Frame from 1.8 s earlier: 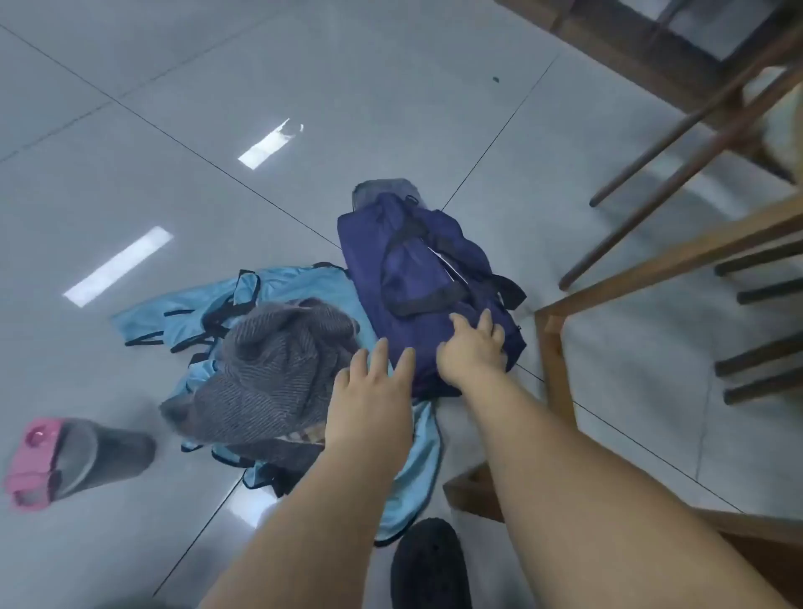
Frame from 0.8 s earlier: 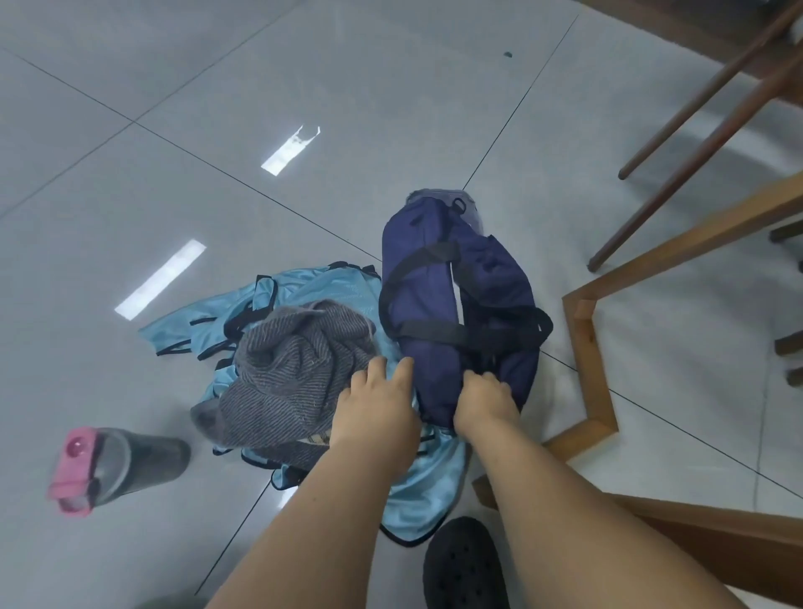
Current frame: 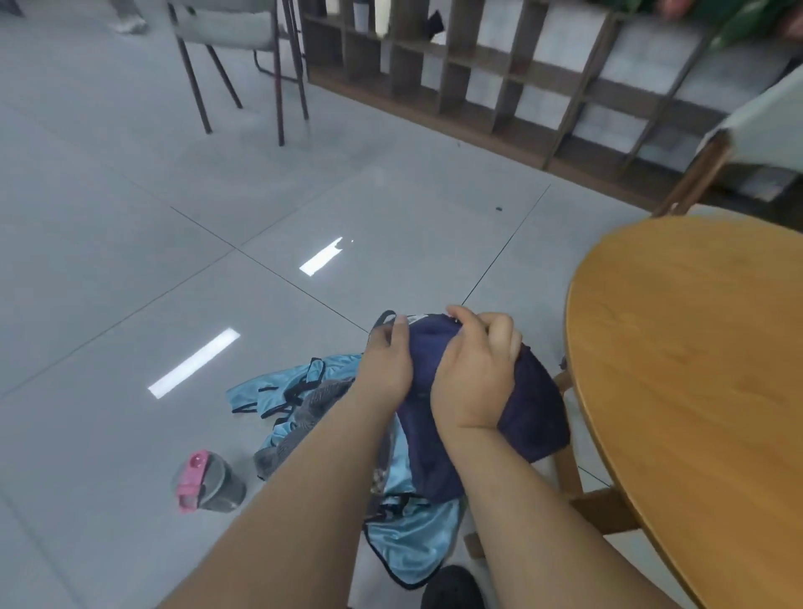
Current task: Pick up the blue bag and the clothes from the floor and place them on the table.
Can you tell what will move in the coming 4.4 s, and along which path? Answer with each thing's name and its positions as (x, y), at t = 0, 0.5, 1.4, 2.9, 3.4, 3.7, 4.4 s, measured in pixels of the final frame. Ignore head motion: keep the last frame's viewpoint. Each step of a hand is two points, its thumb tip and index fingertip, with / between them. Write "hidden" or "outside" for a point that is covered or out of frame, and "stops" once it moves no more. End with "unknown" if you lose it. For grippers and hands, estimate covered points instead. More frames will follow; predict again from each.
navy blue duffel bag: (483, 408) (389, 502) hidden hidden hidden hidden hidden
left hand: (402, 317)/(402, 333) (350, 306)/(354, 314) unknown
right hand: (461, 338)/(453, 309) (494, 274)/(428, 255) unknown

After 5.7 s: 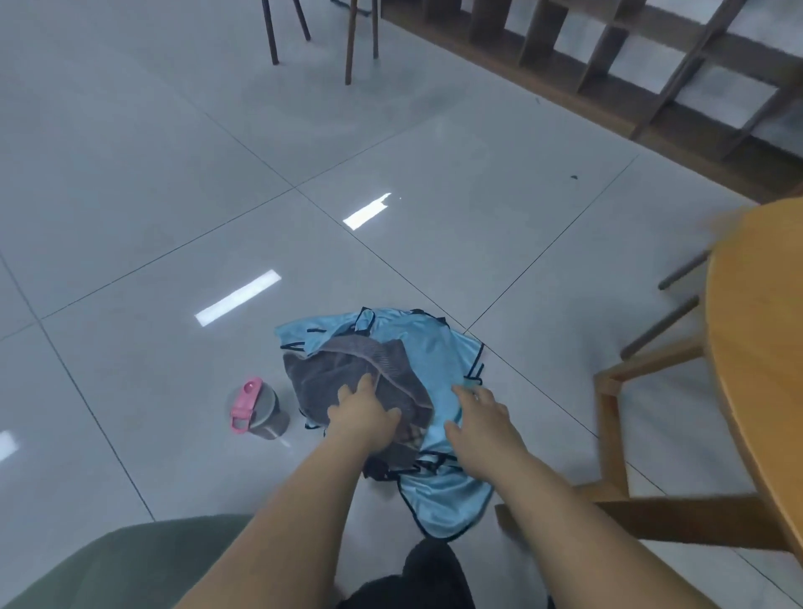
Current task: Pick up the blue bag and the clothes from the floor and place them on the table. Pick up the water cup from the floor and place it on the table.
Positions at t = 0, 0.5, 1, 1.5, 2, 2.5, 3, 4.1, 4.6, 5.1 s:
light blue vest with black trim: (433, 377) (433, 377) (419, 402) (409, 384) (428, 341) (716, 131) outside (768, 359) (785, 340) outside
crumpled light blue vests: (320, 331) (320, 331) (320, 331) (342, 331) hidden hidden hidden hidden hidden hidden
grey towel: (351, 383) (351, 383) (338, 382) (374, 389) (371, 351) outside hidden outside outside outside
left hand: (398, 405)/(366, 370) (411, 381)/(374, 370) (344, 404)/(329, 379) (380, 356)/(377, 371) (392, 284)/(391, 311) unknown
right hand: (450, 417)/(456, 382) (422, 381)/(435, 355) (416, 361)/(458, 344) (404, 371)/(402, 390) (439, 329)/(430, 341) outside unknown

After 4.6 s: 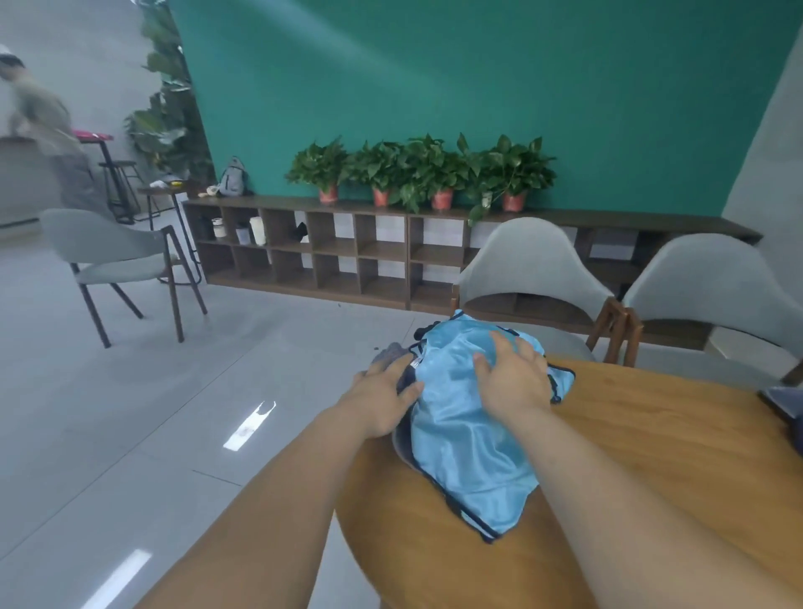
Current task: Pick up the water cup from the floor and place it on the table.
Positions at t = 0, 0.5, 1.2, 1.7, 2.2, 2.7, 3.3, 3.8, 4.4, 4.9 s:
grey shaker bottle with pink cap: outside outside outside outside outside outside (122, 555) (258, 451) (375, 434) (362, 413)
light blue vest with black trim: (464, 421) (486, 398) stops
grey towel: (395, 370) (393, 391) stops
left hand: (420, 382)/(408, 351) (283, 495)/(276, 435) outside outside outside outside (111, 556)/(83, 507) (242, 452)/(192, 393) (392, 464)/(345, 399) (367, 443)/(339, 389)
right hand: (479, 353)/(497, 332) (287, 452)/(302, 416) outside/(106, 606) outside outside outside (119, 608)/(153, 537) (244, 487)/(277, 438) (367, 478)/(393, 431) (360, 456)/(389, 426)

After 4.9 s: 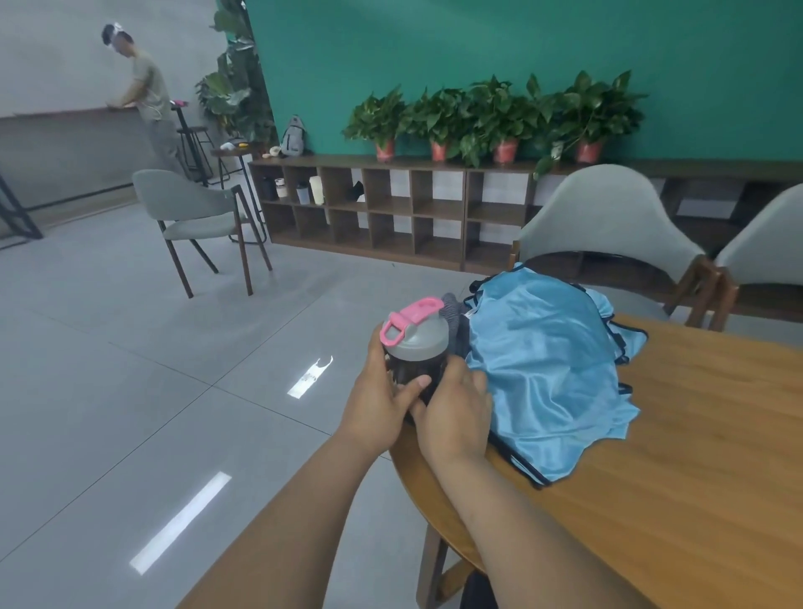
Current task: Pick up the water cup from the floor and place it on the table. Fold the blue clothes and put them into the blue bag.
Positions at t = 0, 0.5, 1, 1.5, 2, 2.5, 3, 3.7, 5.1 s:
light blue vest with black trim: (550, 367) (550, 367) (529, 334) (546, 342) (531, 359) (533, 342) (553, 287) (757, 290) (744, 510)
left hand: (421, 381)/(395, 327) (420, 374)/(376, 350) (532, 415)/(521, 387) (581, 399)/(552, 341) (552, 427)/(555, 383) (563, 424)/(557, 377) (607, 355)/(566, 311) (785, 270)/(734, 171) (712, 484)/(700, 441)
right hand: (414, 394)/(443, 368) (502, 419)/(517, 387) (612, 424)/(585, 387) (705, 325)/(693, 305) (579, 407)/(578, 380) (604, 391)/(596, 392) (705, 178)/(687, 195) outside outside/(799, 448)

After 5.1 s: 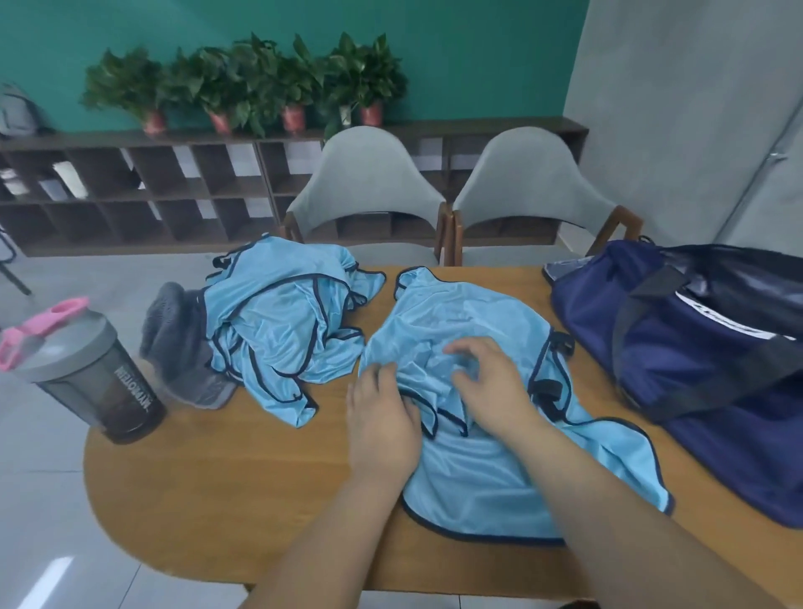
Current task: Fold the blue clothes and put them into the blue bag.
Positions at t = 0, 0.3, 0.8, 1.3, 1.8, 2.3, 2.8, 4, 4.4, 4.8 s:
light blue vest with black trim: (483, 402) (498, 390) (482, 402) (485, 400) (484, 402) (482, 404) (478, 411) (490, 398) stops
left hand: (402, 401)/(395, 367) (427, 414)/(413, 367) (376, 422)/(374, 382) (418, 466)/(446, 420) (391, 429)/(401, 415) (373, 421)/(378, 405) (347, 425)/(368, 408) (384, 450)/(406, 426) (389, 415)/(393, 419) (349, 424)/(361, 404)
right hand: (455, 370)/(445, 352) (447, 406)/(451, 393) (552, 360)/(538, 363) (453, 478)/(438, 430) (486, 441)/(472, 405) (506, 411)/(504, 408) (554, 455)/(567, 432) (450, 459)/(444, 435) (476, 422)/(479, 430) (470, 463)/(456, 466)

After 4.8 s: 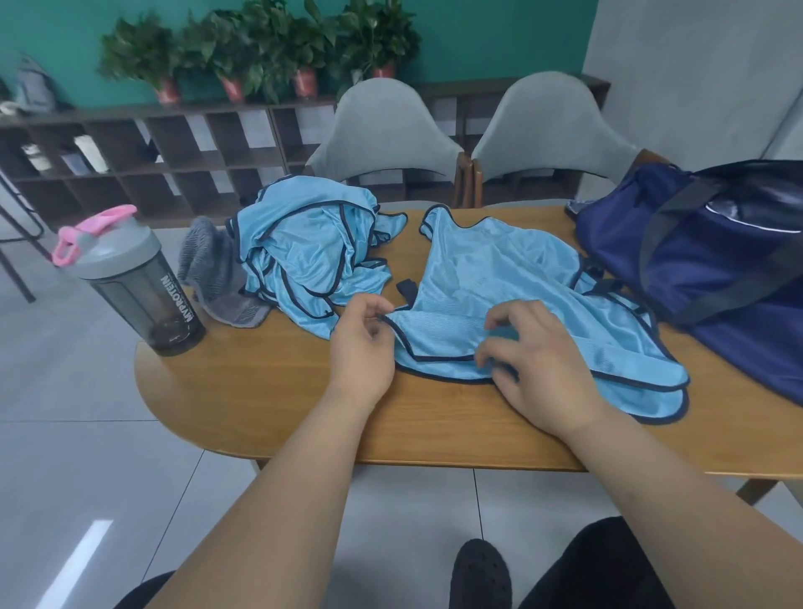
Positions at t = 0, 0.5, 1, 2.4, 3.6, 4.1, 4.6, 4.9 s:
light blue vest with black trim: (517, 301) (520, 305) (524, 297) (498, 290) (501, 291) (520, 264) (550, 148) (565, 60)
left hand: (381, 332)/(392, 309) (397, 342)/(418, 317) (482, 378)/(458, 320) (359, 309)/(353, 307) (368, 314)/(368, 304) (369, 230)/(368, 226) (374, 39)/(371, 41) outside
right hand: (500, 360)/(487, 362) (479, 350)/(484, 353) (503, 330)/(509, 342) (633, 333)/(627, 313) (636, 328)/(634, 315) (677, 247)/(671, 221) (736, 60)/(743, 42) outside

